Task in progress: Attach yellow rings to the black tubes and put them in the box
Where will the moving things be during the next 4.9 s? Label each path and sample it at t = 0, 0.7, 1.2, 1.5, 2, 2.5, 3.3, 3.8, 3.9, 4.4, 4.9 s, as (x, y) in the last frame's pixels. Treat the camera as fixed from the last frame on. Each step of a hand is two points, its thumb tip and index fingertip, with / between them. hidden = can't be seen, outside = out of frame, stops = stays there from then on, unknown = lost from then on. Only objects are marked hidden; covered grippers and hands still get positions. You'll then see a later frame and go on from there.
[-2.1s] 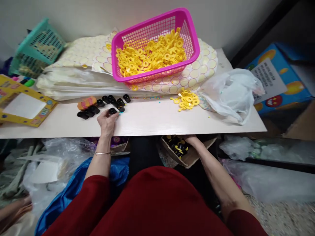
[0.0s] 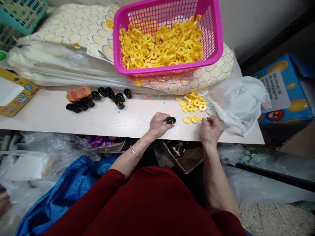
right hand: (201, 117)/(202, 119) (175, 104)/(173, 103) (167, 100)/(164, 98) (172, 104)/(171, 106) (180, 118)/(176, 120) (179, 118)/(177, 121) (182, 125)/(180, 125) (181, 123)/(179, 124) (181, 123)/(178, 125) (182, 124)/(181, 125) (179, 119)/(177, 121)

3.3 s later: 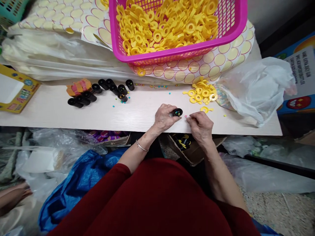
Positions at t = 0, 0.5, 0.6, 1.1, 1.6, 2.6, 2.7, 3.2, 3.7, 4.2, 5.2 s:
yellow ring with tab: hidden hidden hidden hidden hidden hidden hidden hidden (199, 113) (193, 117) (180, 113)
right hand: (190, 117)/(186, 117) (188, 115)/(185, 116) (187, 115)/(184, 117) (189, 115)/(187, 117) (186, 110)/(184, 112) (181, 112)/(178, 116) (181, 112)/(178, 117) (186, 115)/(184, 114) (194, 113)/(198, 112) (196, 111)/(192, 114) (178, 116)/(177, 113)

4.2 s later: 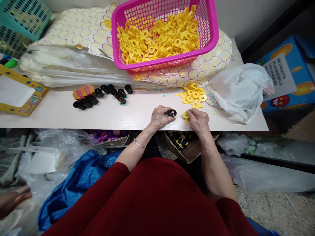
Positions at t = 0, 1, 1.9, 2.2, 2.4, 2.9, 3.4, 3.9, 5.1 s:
black tube: (172, 113) (171, 115) (171, 116) (171, 116) (172, 115) (174, 120) (194, 143) (198, 156) hidden
yellow ring with tab: (186, 116) (173, 113) (172, 115) (173, 114) (174, 114) (175, 118) (196, 140) (201, 154) hidden
left hand: (174, 118)/(173, 110) (170, 116)/(173, 111) (174, 109)/(173, 111) (175, 108)/(173, 111) (176, 107)/(174, 110) (182, 124)/(177, 117) (200, 147)/(198, 138) (200, 156)/(200, 153) (130, 90)/(130, 89)
right hand: (187, 111)/(185, 114) (171, 115)/(170, 113) (172, 109)/(172, 111) (173, 106)/(173, 112) (173, 105)/(174, 110) (179, 109)/(177, 116) (206, 152)/(197, 137) (199, 157)/(197, 143) (193, 108)/(195, 108)

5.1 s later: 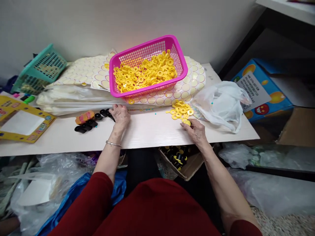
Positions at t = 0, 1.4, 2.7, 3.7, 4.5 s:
black tube: hidden (166, 132) (144, 125) (132, 126) (135, 127)
left hand: (126, 112)/(126, 112) (169, 137)/(168, 130) (147, 127)/(144, 123) (139, 146)/(139, 144) (135, 133)/(134, 127)
right hand: (181, 124)/(184, 123) (180, 126)/(177, 127) (156, 124)/(159, 116) (140, 121)/(139, 122) (144, 121)/(145, 121)

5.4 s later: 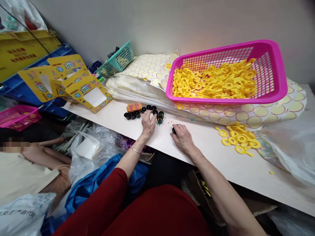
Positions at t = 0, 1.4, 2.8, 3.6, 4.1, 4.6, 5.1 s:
black tube: (174, 130) (194, 130) (197, 131) (202, 131) (206, 131) (202, 130) (199, 129)
small brown cardboard box: (209, 193) (209, 193) (209, 193) (209, 193) (209, 193) (225, 191) (212, 184)
left hand: (154, 113)/(153, 111) (172, 116)/(168, 113) (200, 135)/(198, 129) unknown
right hand: (172, 133)/(170, 126) (203, 135)/(206, 128) (312, 101)/(312, 91) (310, 204)/(307, 200) (287, 230)/(287, 228) (246, 211)/(249, 208) (230, 205)/(238, 201)

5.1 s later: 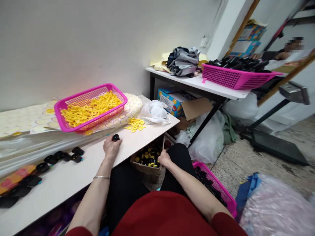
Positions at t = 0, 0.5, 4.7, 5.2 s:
left hand: (120, 139)/(116, 137) (118, 141)/(112, 137) (167, 133)/(168, 129) (167, 131)/(167, 132)

